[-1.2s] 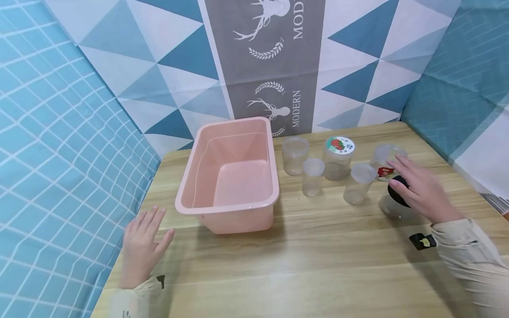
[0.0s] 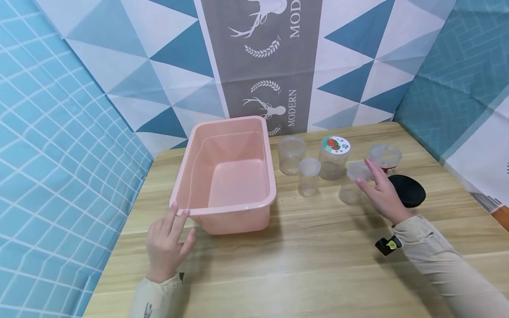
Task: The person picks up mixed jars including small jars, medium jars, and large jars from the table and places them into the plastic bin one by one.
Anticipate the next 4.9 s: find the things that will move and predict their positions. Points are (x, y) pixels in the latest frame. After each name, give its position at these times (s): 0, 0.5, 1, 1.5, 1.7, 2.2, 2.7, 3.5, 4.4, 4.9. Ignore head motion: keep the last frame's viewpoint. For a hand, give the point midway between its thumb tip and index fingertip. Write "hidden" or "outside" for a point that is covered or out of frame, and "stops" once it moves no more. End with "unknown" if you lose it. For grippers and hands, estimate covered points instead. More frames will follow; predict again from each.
small clear plastic jar: (355, 183) (355, 183) (355, 183) (355, 184) (355, 183) (355, 184) (354, 183) (356, 182) (360, 173) (366, 171)
right hand: (360, 167) (358, 168) (361, 168) (361, 171) (358, 172) (355, 177) (354, 177) (356, 168) (356, 159) (358, 158)

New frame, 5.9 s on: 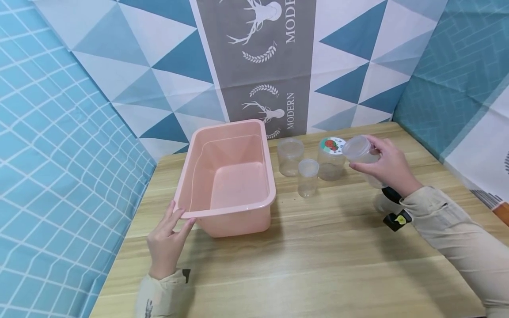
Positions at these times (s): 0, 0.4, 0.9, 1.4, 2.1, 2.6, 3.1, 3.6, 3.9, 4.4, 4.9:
small clear plastic jar: (365, 159) (358, 156) (353, 154) (351, 153) (345, 155) (341, 154) (337, 153) (332, 151) (326, 151) (315, 147) (302, 150)
right hand: (353, 151) (345, 150) (339, 149) (335, 149) (329, 151) (325, 150) (321, 148) (318, 147) (314, 150) (305, 146) (292, 149)

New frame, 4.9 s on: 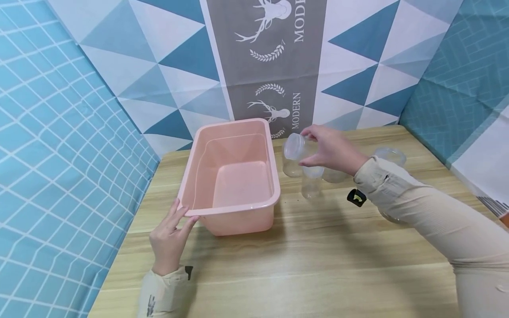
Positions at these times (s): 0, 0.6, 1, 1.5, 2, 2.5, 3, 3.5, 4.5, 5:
small clear plastic jar: (309, 151) (298, 151) (289, 148) (275, 144) (260, 142) (245, 144) (235, 149) (234, 155) (230, 172) (231, 175)
right hand: (298, 150) (287, 152) (278, 148) (263, 145) (247, 144) (234, 146) (223, 151) (224, 156) (220, 175) (222, 178)

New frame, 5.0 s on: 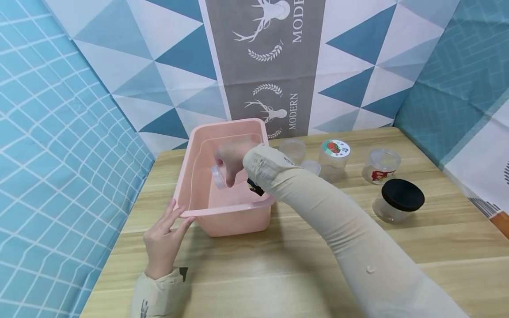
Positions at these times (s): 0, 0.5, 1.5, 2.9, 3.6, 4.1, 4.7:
small clear plastic jar: (228, 175) (226, 177) (227, 182) (228, 198) stops
right hand: (220, 178) (217, 181) (218, 186) (235, 166) (246, 160) (263, 156) (294, 153)

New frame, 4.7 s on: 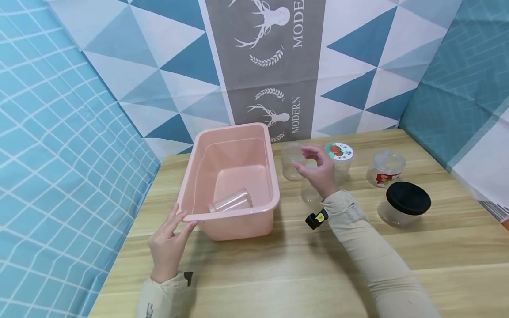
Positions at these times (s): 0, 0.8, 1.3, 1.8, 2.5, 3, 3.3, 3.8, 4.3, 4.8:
small clear plastic jar: (310, 186) (310, 186) (306, 182) (305, 181) (308, 182) (309, 180) (308, 180) (310, 179) (308, 174) (307, 167)
right hand: (295, 156) (313, 162) (313, 171) (310, 177) (310, 178) (310, 175) (309, 174) (314, 168) (311, 166) (307, 161)

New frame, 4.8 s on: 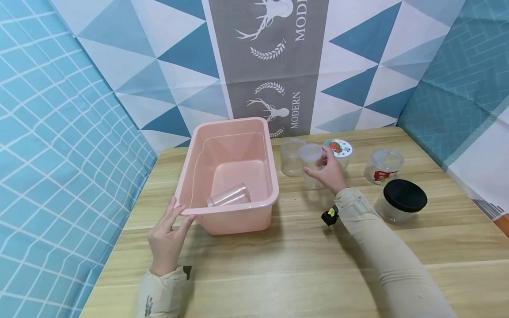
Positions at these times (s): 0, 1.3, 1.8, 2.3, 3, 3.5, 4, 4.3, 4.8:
small clear plastic jar: (313, 165) (308, 165) (306, 163) (307, 161) (300, 157) (291, 150) (279, 149) (267, 148) (245, 156)
right hand: (307, 158) (297, 163) (294, 163) (298, 162) (292, 159) (283, 151) (270, 148) (258, 150) (236, 158)

